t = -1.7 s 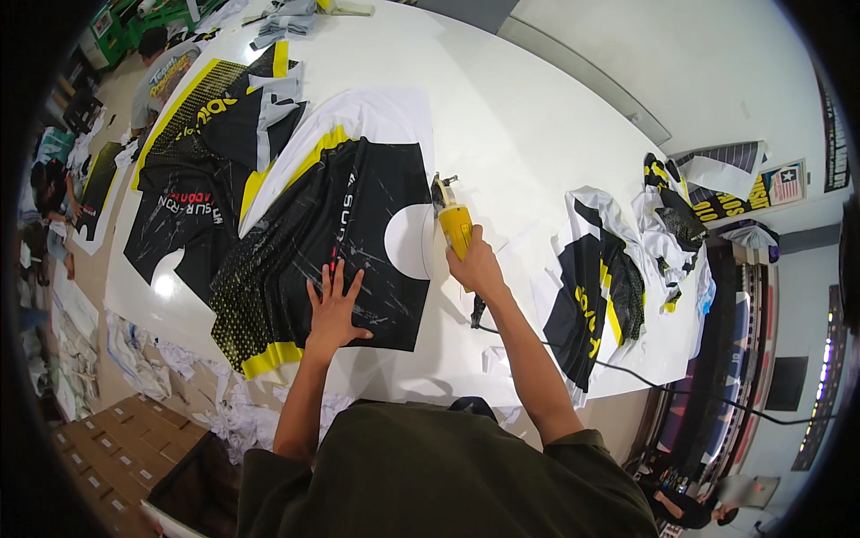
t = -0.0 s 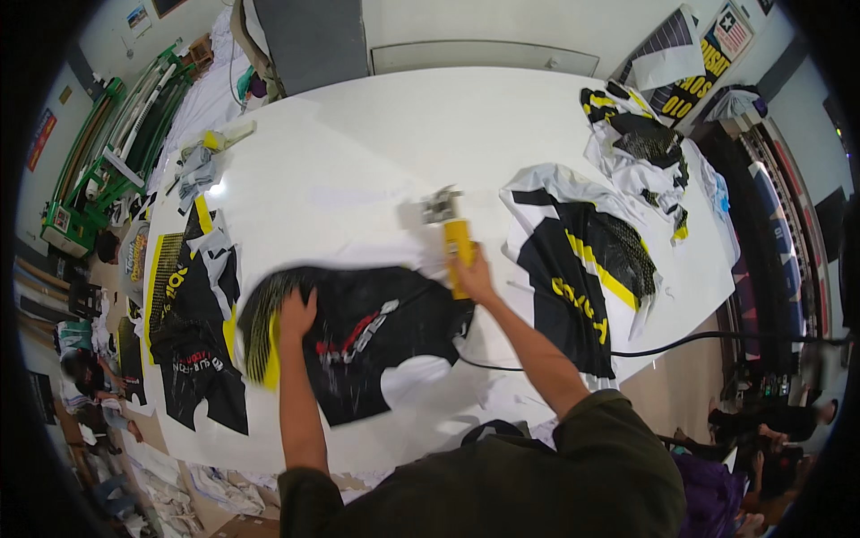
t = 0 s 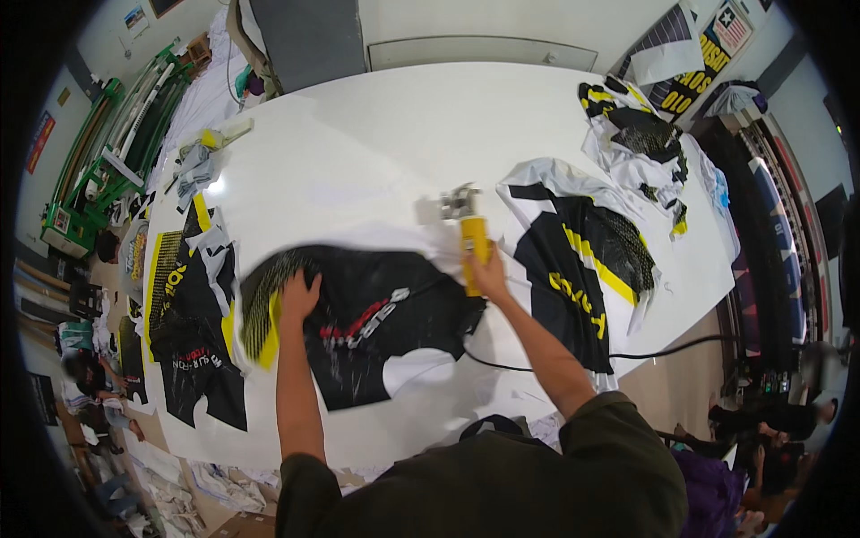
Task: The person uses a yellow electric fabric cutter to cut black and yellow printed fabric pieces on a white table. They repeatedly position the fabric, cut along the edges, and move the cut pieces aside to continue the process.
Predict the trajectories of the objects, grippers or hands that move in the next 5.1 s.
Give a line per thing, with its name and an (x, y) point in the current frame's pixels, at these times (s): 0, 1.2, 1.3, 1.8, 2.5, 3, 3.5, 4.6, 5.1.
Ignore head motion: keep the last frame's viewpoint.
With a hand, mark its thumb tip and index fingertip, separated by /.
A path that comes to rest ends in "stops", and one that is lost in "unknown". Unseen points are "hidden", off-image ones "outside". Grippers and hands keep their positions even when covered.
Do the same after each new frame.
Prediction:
yellow electric fabric cutter: (472, 238) (470, 430) (469, 418) (461, 396) (456, 375) (448, 360) (440, 350) (418, 340) (463, 379)
black and yellow Sur-Ron jersey panel: (363, 320) (368, 280) (366, 280) (364, 283) (361, 281) (357, 279) (353, 277) hidden (354, 276)
left hand: (318, 276)/(300, 270) (339, 405)/(313, 360) stops
right hand: (467, 253)/(478, 244) (470, 458)/(493, 436) (467, 448)/(491, 426) (461, 426)/(480, 408) (463, 403)/(479, 374) (463, 386)/(472, 353) (461, 370)/(459, 337) (444, 354)/(430, 319) (480, 404)/(483, 370)

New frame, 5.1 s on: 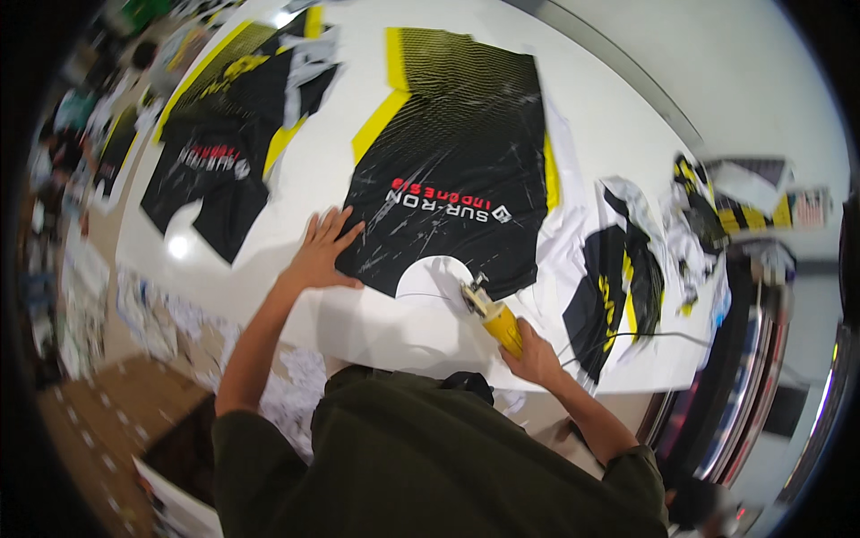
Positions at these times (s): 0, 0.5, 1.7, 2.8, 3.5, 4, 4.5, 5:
yellow electric fabric cutter: (496, 319) (409, 384) (411, 330) (418, 308) (434, 308) (437, 304) (456, 387) (485, 371)
black and yellow Sur-Ron jersey panel: (454, 168) (449, 169) (442, 171) (443, 166) (440, 162) (431, 159) (421, 156) (419, 174)
left hand: (358, 290)/(359, 224) (363, 281)/(373, 220) (357, 280)/(379, 228) (362, 288)/(381, 233) (364, 291)/(382, 235) unknown
right hand: (501, 349)/(518, 319) (393, 409)/(423, 405) (391, 356)/(420, 354) (390, 315)/(417, 332) (410, 307)/(435, 330) (414, 301)/(438, 327) (431, 391)/(455, 408) (462, 374)/(480, 383)

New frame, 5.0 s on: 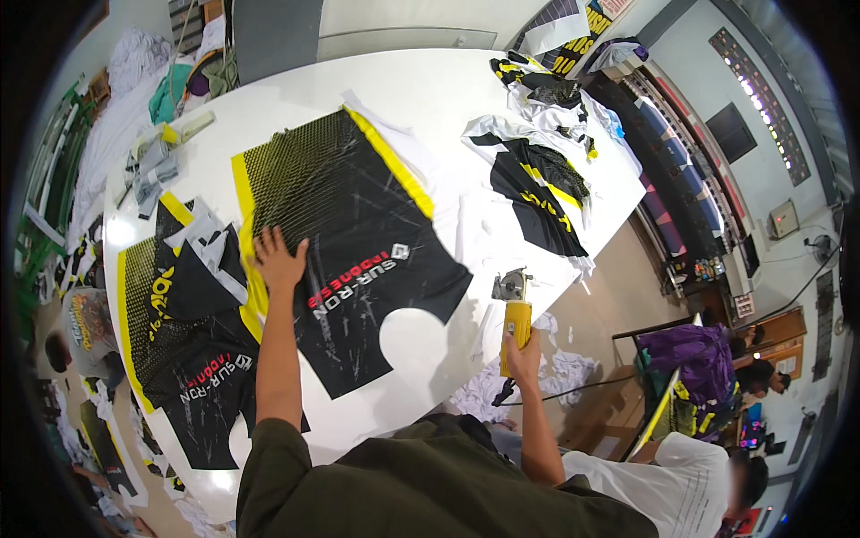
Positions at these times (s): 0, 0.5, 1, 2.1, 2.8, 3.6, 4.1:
yellow electric fabric cutter: (516, 319) (511, 299) (517, 328) (469, 354) (448, 329) (433, 300) (429, 277)
black and yellow Sur-Ron jersey panel: (349, 249) (312, 260) (315, 267) hidden (319, 274) (315, 269) (320, 264)
left hand: (299, 243)/(272, 230) (421, 287)/(381, 256) (427, 345)/(390, 302) unknown
right hand: (506, 334)/(520, 329) (509, 312)/(513, 305) (523, 352)/(533, 329) (478, 379)/(489, 357) (456, 356)/(470, 337) (429, 322)/(450, 308) (420, 295)/(446, 288)

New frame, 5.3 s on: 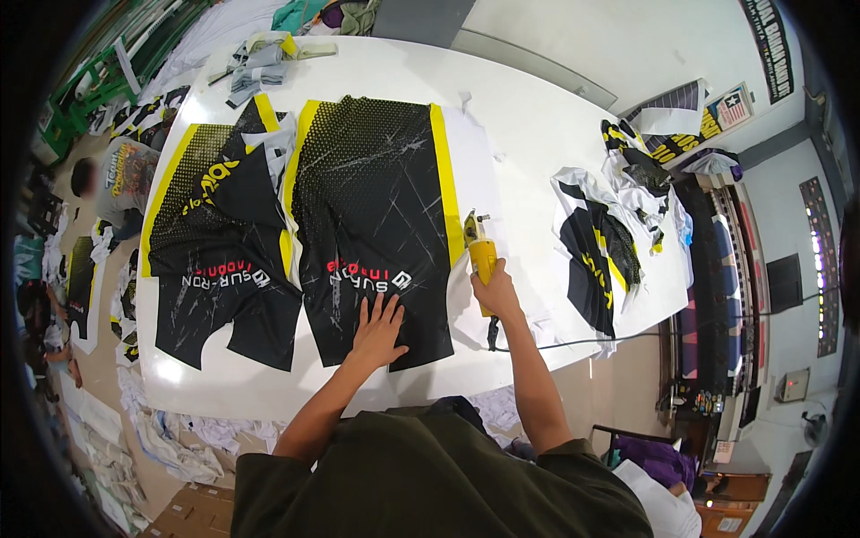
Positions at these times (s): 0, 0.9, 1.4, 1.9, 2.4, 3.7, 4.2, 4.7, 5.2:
yellow electric fabric cutter: (481, 253) (466, 169) (459, 137) (458, 120) (479, 124) (554, 397) (604, 363) (610, 304) (587, 289)
black and yellow Sur-Ron jersey panel: (376, 229) (372, 223) (372, 221) (371, 219) (378, 213) (285, 238) stops
black ebike land sleeve piece: (587, 269) (587, 269) (587, 269) (587, 269) (587, 269) (587, 269) (579, 275) (495, 163) (491, 173)
left hand: (405, 351)/(400, 308) (404, 315)/(387, 282) (396, 299)/(376, 271) (396, 299)/(374, 274) (404, 289)/(378, 262) (481, 329)/(485, 299) (565, 293)/(560, 260) (460, 205)/(449, 171) (463, 301)/(433, 251)
right hand: (474, 276)/(496, 267) (462, 187)/(481, 179) (456, 153)/(475, 145) (452, 132)/(472, 126) (466, 134)/(485, 135) (547, 404)/(554, 406) (599, 368)/(602, 372) (606, 313)/(610, 312) (586, 300)/(589, 297)

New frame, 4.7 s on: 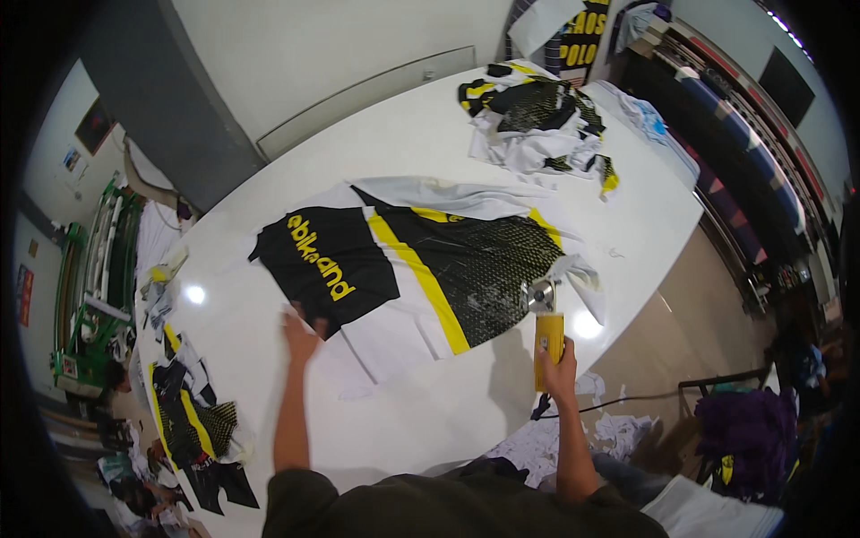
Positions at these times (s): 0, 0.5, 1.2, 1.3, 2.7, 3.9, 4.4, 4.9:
yellow electric fabric cutter: (548, 331) (501, 333) (486, 476) (486, 476) (448, 408) (394, 302) (380, 273) (374, 245)
black ebike land sleeve piece: (325, 266) (310, 292) hidden hidden hidden (311, 314) stops
left hand: (323, 325)/(296, 302) (358, 417)/(314, 385) unknown
right hand: (541, 350)/(557, 337) (500, 352)/(514, 338) (490, 500)/(509, 478) (487, 498)/(507, 478) (450, 434)/(470, 416) (398, 325)/(416, 308) (384, 296)/(401, 278) (373, 266)/(393, 250)

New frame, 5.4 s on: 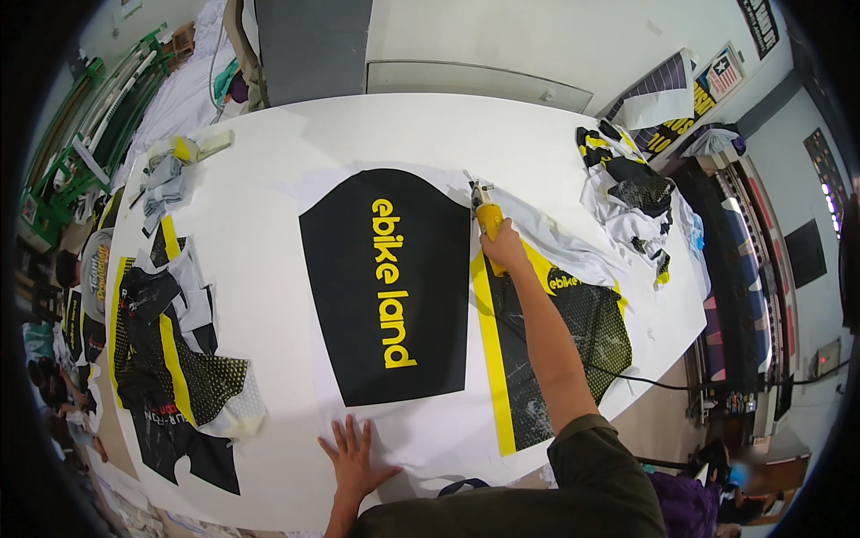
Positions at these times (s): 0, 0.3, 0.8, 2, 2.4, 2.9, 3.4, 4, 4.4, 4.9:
yellow electric fabric cutter: (488, 217) (479, 191) (510, 281) (519, 433) (519, 432) (524, 414) (524, 396) (517, 375) (507, 362) (492, 347)
black ebike land sleeve piece: (388, 285) (387, 285) (313, 383) hidden hidden (313, 375) stops
left hand: (402, 472)/(363, 425) (403, 469)/(365, 423) (299, 485)/(261, 466) unknown
right hand: (483, 237)/(504, 226) (476, 206)/(496, 194) (511, 291)/(512, 289) (504, 457)/(525, 453) (505, 454)/(526, 450) (514, 438)/(534, 429) (523, 421)/(540, 407) (524, 400)/(537, 379) (517, 386)/(527, 364) (506, 370)/(513, 343)

